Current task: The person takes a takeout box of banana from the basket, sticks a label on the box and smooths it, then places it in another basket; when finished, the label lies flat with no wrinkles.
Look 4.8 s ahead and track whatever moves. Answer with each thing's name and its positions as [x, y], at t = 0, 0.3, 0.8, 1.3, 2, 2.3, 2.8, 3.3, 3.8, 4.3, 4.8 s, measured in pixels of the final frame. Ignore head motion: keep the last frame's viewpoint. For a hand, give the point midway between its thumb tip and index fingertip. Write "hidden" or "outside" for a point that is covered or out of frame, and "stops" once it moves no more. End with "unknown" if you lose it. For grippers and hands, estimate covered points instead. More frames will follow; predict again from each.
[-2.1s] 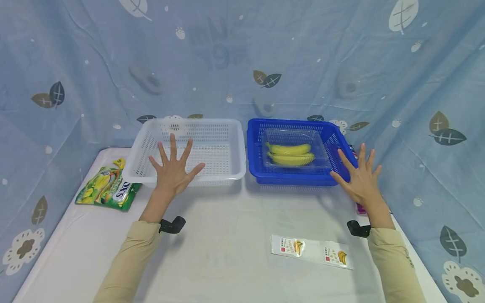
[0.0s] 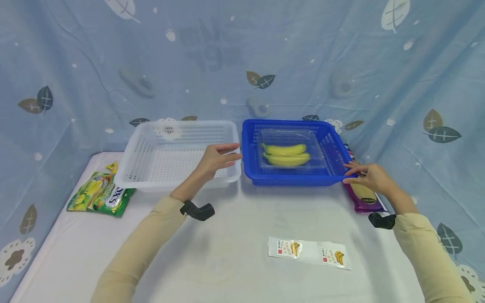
left hand: [240, 150] [249, 150] [262, 145] [266, 142] [275, 146] [277, 148] [276, 151] [280, 149] [284, 152] [282, 150] [275, 150]

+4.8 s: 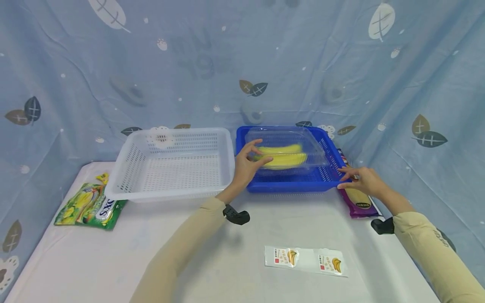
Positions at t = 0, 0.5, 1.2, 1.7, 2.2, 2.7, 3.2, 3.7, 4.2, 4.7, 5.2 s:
clear plastic box of bananas: [286, 152] [284, 154] [284, 158] [283, 161] [274, 169] [259, 184] [248, 199] [235, 215] [223, 232] [212, 238] [209, 240]
left hand: [269, 157] [265, 160] [261, 164] [255, 168] [242, 177] [223, 199] [210, 216] [195, 237] [183, 256] [174, 261] [167, 271]

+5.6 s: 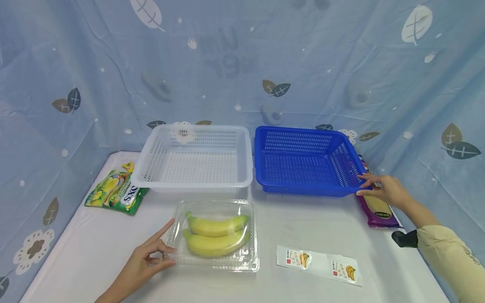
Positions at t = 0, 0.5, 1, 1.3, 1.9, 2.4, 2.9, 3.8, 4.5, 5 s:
clear plastic box of bananas: [216, 235] [209, 232] [204, 228] [199, 225] [199, 221] stops
left hand: [173, 261] [166, 261] [159, 259] [155, 254] [155, 247] [156, 242] [166, 224] [214, 223] [265, 242] [290, 253]
right hand: [362, 194] [362, 194] [362, 194] [362, 194] [362, 194] [361, 192] [368, 187] [355, 224] [329, 249] [320, 256]

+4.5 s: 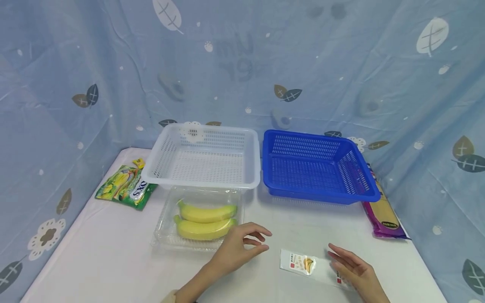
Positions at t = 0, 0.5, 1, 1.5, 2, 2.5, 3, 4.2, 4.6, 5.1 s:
white banana label sticker: [302, 263] [302, 263] [302, 263] [301, 263] [306, 265] [314, 256] [314, 250] [300, 240] [292, 235] [273, 231]
left hand: [272, 244] [295, 257] [289, 260] [289, 260] [288, 260] [291, 259] [258, 244] [167, 233] [170, 230] [170, 229]
right hand: [334, 255] [325, 262] [319, 262] [314, 265] [319, 265] [327, 257] [328, 252] [314, 242] [305, 237] [285, 230]

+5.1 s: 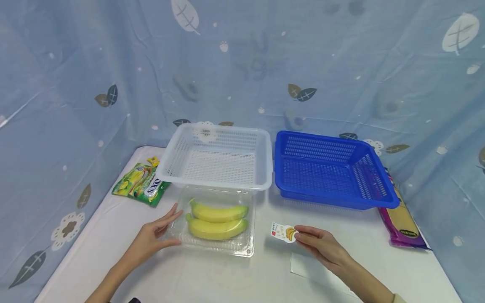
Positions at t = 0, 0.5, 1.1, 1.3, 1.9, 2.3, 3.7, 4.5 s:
white banana label sticker: [284, 233] [270, 229] [257, 222] [251, 222] [230, 223] [228, 221] [218, 213] [217, 211]
right hand: [297, 233] [281, 229] [270, 222] [263, 221] [243, 222] [240, 218] [222, 206] [218, 207]

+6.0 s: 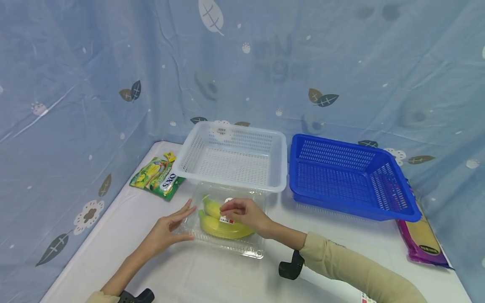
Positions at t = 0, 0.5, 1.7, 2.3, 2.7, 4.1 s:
left hand: [195, 223] [195, 224] [194, 223] [184, 206] [184, 190] [183, 177]
right hand: [223, 215] [229, 201] [245, 203] [255, 234] [254, 240] [241, 235]

